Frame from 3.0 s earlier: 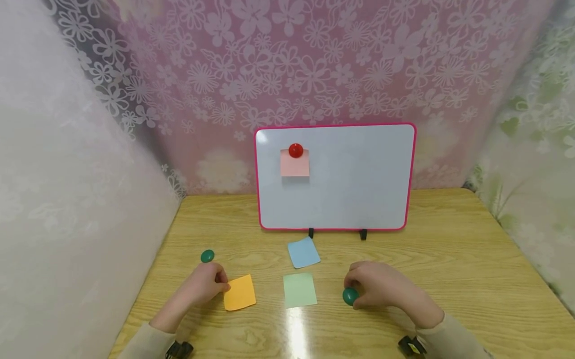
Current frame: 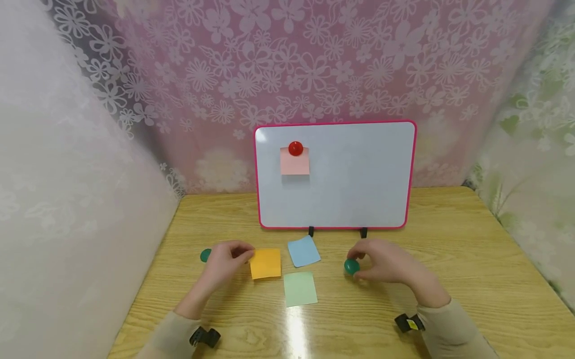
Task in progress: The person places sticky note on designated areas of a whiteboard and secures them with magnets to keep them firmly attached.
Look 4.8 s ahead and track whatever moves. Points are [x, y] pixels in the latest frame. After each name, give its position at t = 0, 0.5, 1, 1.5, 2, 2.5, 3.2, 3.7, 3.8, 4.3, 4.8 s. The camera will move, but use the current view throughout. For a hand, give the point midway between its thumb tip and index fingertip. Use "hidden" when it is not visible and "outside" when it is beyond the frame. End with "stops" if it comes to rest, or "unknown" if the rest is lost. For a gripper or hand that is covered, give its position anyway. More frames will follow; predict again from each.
orange sticky note: [265, 263] [280, 260] [295, 253] [307, 245] [318, 234] [326, 226] [332, 212] [335, 208] [335, 207] [339, 199] [343, 196]
round green magnet: [351, 266] [354, 261] [354, 253] [354, 241] [356, 231] [355, 224] [357, 210] [356, 204] [357, 203] [359, 196] [360, 190]
left hand: [261, 252] [275, 248] [290, 241] [303, 233] [313, 224] [320, 215] [327, 201] [332, 197] [333, 195] [337, 188] [342, 183]
right hand: [357, 269] [360, 263] [361, 256] [360, 245] [361, 234] [361, 227] [363, 214] [362, 208] [363, 206] [365, 199] [365, 194]

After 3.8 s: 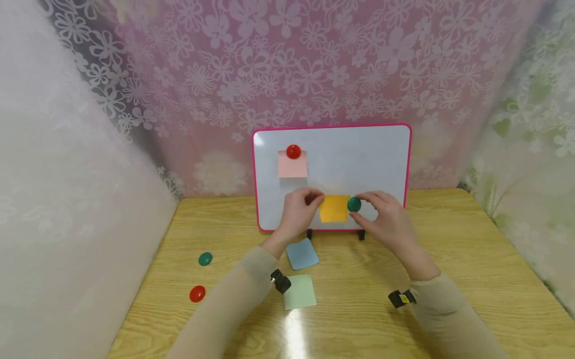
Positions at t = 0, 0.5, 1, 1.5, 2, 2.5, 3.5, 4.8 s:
orange sticky note: [333, 208] [337, 200] [341, 197] [338, 193] [341, 187] [341, 182] [341, 177] [341, 164]
round green magnet: [354, 204] [356, 197] [357, 191] [350, 192] [351, 184] [352, 176] [350, 170] [347, 153]
left hand: [331, 197] [335, 189] [339, 185] [337, 182] [339, 176] [340, 170] [341, 165] [340, 153]
right hand: [360, 207] [362, 200] [363, 195] [355, 194] [356, 187] [357, 178] [357, 171] [353, 154]

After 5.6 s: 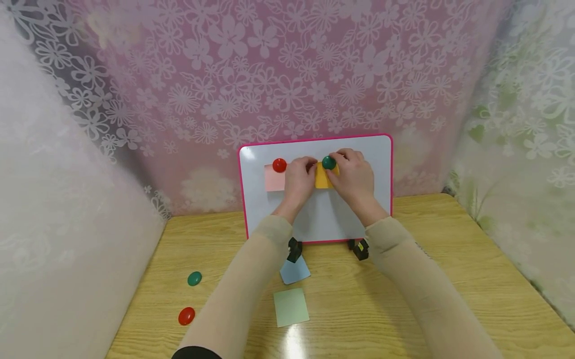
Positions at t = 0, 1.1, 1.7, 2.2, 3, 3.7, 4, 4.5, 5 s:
left hand: [323, 164] [322, 165] [322, 171] [317, 197] [290, 246] [229, 267] [217, 288] [206, 314] [201, 323]
right hand: [335, 163] [334, 164] [339, 175] [336, 199] [323, 250] [317, 261] [313, 261] [310, 263] [308, 262]

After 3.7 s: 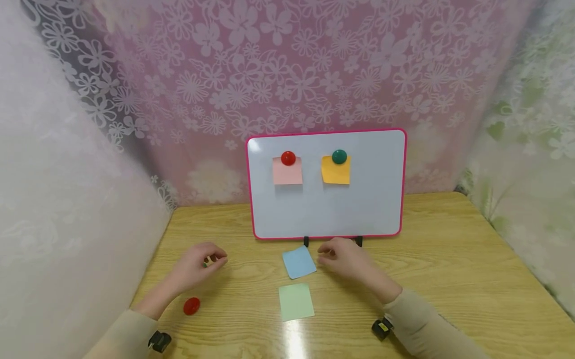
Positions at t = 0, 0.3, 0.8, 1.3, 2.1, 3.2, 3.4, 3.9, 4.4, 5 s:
left hand: [235, 260] [222, 280] [212, 306] [206, 315] [203, 309] stops
right hand: [323, 257] [320, 257] [316, 258] stops

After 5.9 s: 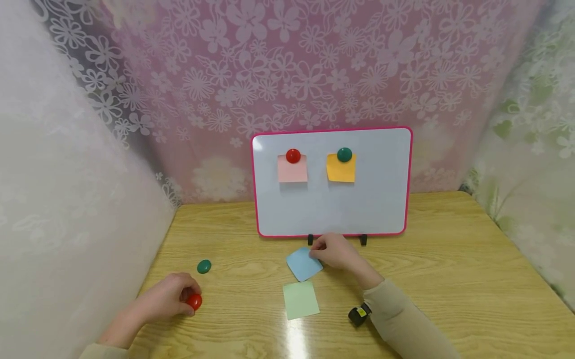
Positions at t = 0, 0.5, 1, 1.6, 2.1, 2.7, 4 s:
blue sticky note: [305, 264] [305, 261] [310, 257] [316, 254] [321, 247] [328, 242] [343, 228]
round red magnet: [194, 301] [197, 299] [203, 295] [211, 287] [220, 280] [235, 274] [273, 255]
left hand: [204, 305] [208, 302] [213, 298] [221, 291] [231, 282] [244, 275] [282, 257]
right hand: [318, 254] [319, 250] [324, 247] [331, 244] [336, 239] [344, 234] [360, 223]

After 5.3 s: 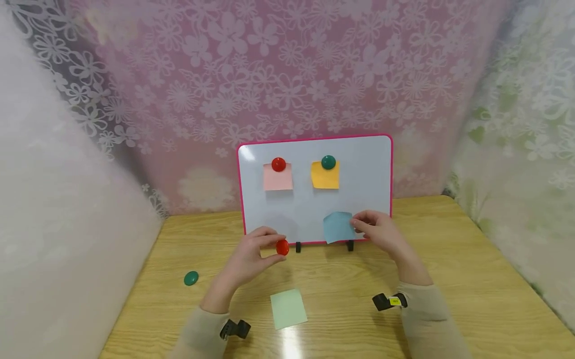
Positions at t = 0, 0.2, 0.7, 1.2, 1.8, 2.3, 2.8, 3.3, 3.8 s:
blue sticky note: [339, 227] [340, 228] [337, 228] [334, 228] [330, 221] stops
round red magnet: [282, 247] [284, 247] [283, 247] [293, 244] [304, 228] [315, 225] [324, 219] [325, 212] [327, 209]
left hand: [291, 250] [293, 250] [293, 249] [302, 245] [313, 228] [324, 224] [332, 218] [332, 212] [334, 208]
right hand: [355, 221] [356, 222] [354, 223] [351, 222] [347, 215] stops

